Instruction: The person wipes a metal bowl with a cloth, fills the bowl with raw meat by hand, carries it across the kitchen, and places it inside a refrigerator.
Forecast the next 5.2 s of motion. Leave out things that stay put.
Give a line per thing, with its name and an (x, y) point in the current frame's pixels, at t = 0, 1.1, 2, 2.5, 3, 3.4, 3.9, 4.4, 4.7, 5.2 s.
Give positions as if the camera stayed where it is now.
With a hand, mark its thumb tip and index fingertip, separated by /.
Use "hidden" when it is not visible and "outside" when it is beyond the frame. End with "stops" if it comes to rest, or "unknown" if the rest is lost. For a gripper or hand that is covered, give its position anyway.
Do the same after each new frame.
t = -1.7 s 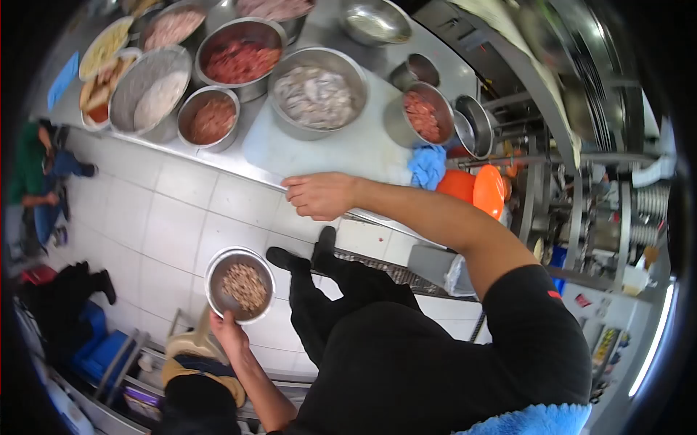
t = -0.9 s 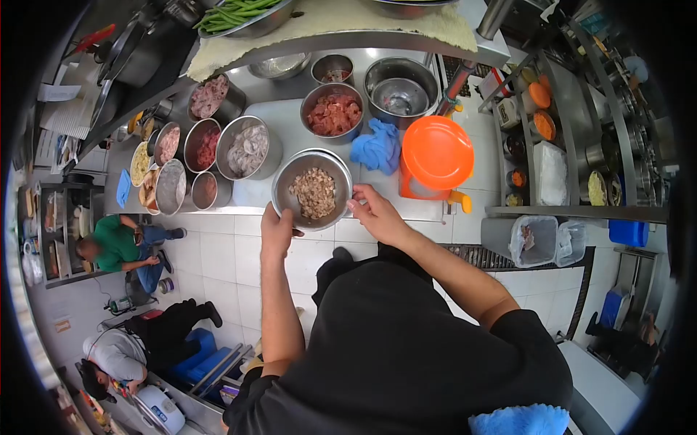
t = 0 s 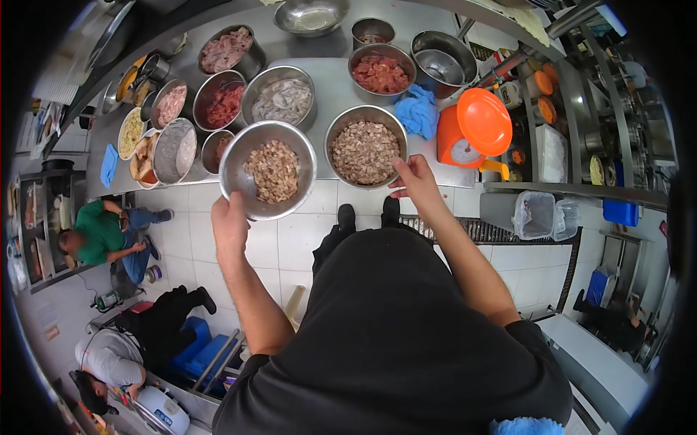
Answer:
shallow steel mixing bowl: (268, 170) (369, 145) stops
left hand: (236, 191)/(246, 200) (308, 127)/(300, 141) (614, 243)/(613, 229) (641, 215)/(644, 206) unknown
right hand: (397, 160)/(401, 167) (447, 209)/(437, 219) (513, 279)/(509, 279) (511, 287)/(509, 285) (658, 329)/(657, 322) unknown

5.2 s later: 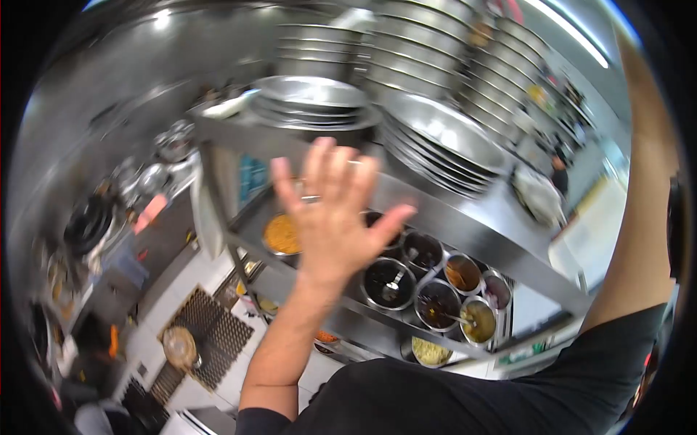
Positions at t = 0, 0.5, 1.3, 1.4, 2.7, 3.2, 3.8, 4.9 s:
deep steel container: hidden hidden (594, 352) (578, 369) hidden hidden outside outside
left hand: (409, 206)/(369, 162) (405, 203)/(384, 160) (567, 389)/(547, 367) (575, 401)/(549, 375) unknown

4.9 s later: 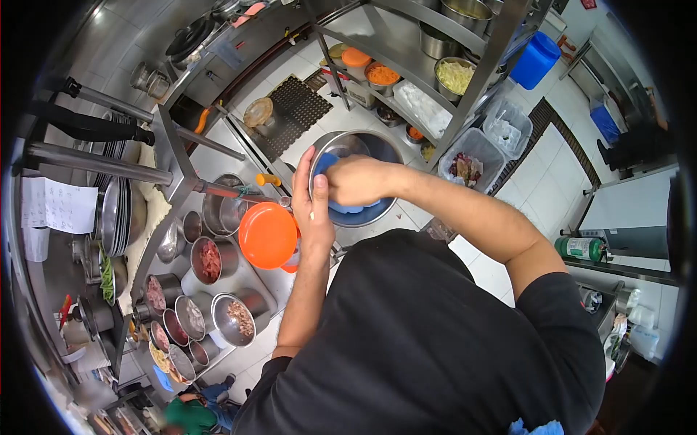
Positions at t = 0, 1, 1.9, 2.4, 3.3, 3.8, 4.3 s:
deep steel container: (354, 178) (346, 155) (348, 158) (355, 149) (270, 156) (290, 153) (324, 180)
blue cleaning cloth: (340, 185) (388, 120) (335, 130) (344, 141) (378, 176) (342, 155) (347, 247)
left hand: (321, 173)/(311, 151) (308, 155)/(298, 136) (315, 156)/(294, 134) (314, 158)/(294, 135) (248, 186)/(268, 165) (313, 178)/(321, 180) (289, 191)/(292, 179)
right hand: (327, 192)/(341, 192) (371, 148)/(361, 137) (340, 171)/(332, 159) (311, 154)/(308, 148) (395, 158)/(385, 156) (326, 180)/(320, 118) (339, 117)/(310, 140)

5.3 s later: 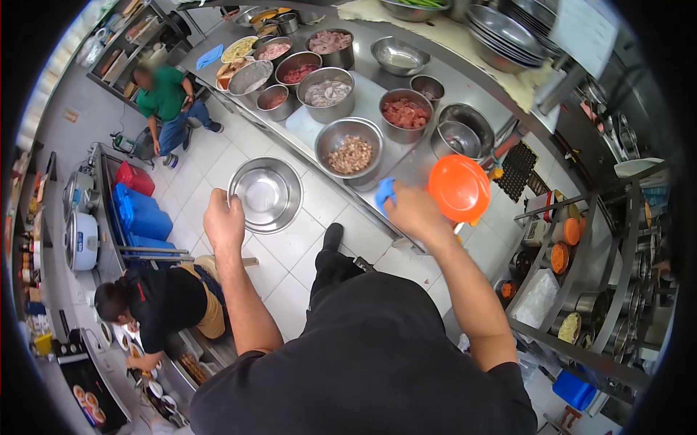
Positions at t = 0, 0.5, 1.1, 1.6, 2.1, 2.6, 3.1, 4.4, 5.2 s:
shallow steel mixing bowl: (348, 149) (351, 148) (445, 161) (467, 176) stops
deep steel container: (265, 195) (269, 138) (289, 120) (293, 120) (297, 127) (341, 123) stops
large steel pot: (357, 177) (357, 177) (357, 177) (357, 177) (373, 168) (411, 118) (390, 115) (375, 126) (383, 103)
blue cleaning cloth: (386, 196) (414, 161) stops
left hand: (234, 197)/(228, 200) (258, 143)/(254, 143) (275, 129)/(275, 131) (275, 129)/(271, 132) (279, 134)/(275, 134) (343, 103)/(345, 106) (326, 84)/(355, 88) (322, 91)/(344, 87) (346, 94)/(352, 87)
right hand: (392, 200)/(400, 192) (368, 155)/(387, 155) (456, 177)/(459, 176) (402, 170)/(391, 194) (369, 171)/(362, 177) (407, 133)/(412, 136) (389, 138)/(404, 127) (381, 136)/(403, 114) (397, 107)/(411, 103)

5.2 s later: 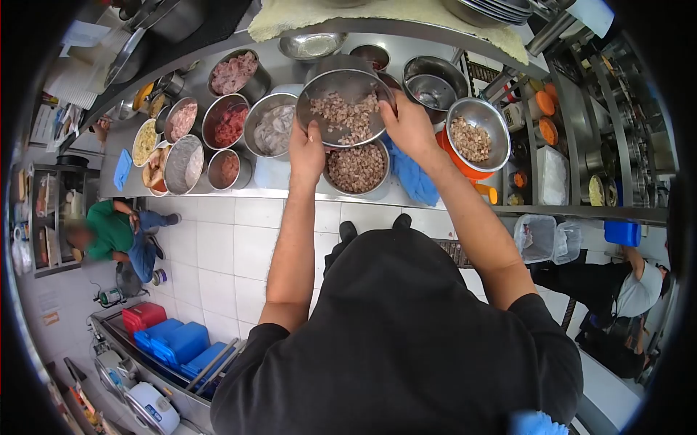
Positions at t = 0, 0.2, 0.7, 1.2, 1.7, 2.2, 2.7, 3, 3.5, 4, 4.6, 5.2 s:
large steel pot: (344, 103) (338, 100) (361, 103) (374, 94) (349, 95) (359, 97) (337, 92) (289, 119) (333, 169) (329, 208) (438, 65) (437, 80)
left hand: (315, 123)/(312, 109) (315, 126)/(303, 102) (323, 129)/(317, 96) (335, 125)/(331, 86) (314, 123)/(303, 88) (320, 125)/(317, 89) (301, 122)/(295, 86) (272, 152)/(260, 133) (277, 175)/(282, 153) (270, 190)/(275, 171) (413, 66)/(412, 65) (400, 85)/(391, 80)
right hand: (384, 109)/(391, 93) (368, 109)/(373, 80) (335, 120)/(326, 110) (348, 114)/(360, 99) (354, 132)/(351, 124) (348, 152)/(344, 145) (373, 167)/(361, 160) (385, 163)/(384, 154) (384, 176)/(388, 161) (394, 216)/(397, 202) (451, 221)/(454, 215) (488, 177)/(500, 156)

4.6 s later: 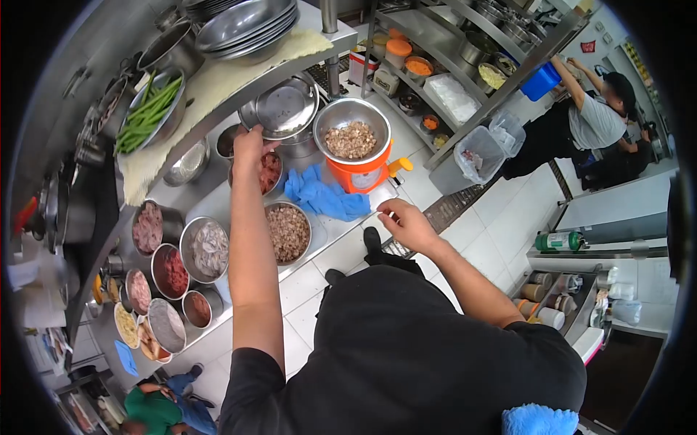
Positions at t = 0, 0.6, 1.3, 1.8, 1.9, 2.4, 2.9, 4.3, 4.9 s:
shallow steel mixing bowl: (352, 132) (351, 133) (358, 146) (277, 210) (271, 222) (277, 226) (305, 183) (281, 119) (281, 119)
deep steel container: (285, 233) (285, 233) (285, 233) (285, 233) (285, 233) (289, 246) (288, 250) (460, 67) (465, 59)
large steel pot: (280, 104) (292, 113) stops
left hand: (260, 125)/(260, 123) (261, 150)/(253, 150) (278, 235)/(270, 221) (262, 254)/(251, 249) (265, 259)/(252, 256) (269, 251)/(262, 259) (274, 269)/(266, 275) (456, 70)/(452, 68) (459, 55)/(455, 56)
right hand: (383, 217)/(382, 210) (383, 157)/(379, 132) (383, 144)/(386, 139) (304, 221)/(307, 221) (295, 231)/(298, 234) (309, 240)/(312, 242) (328, 192)/(331, 193) (521, 223)/(518, 224) (501, 216)/(499, 219)

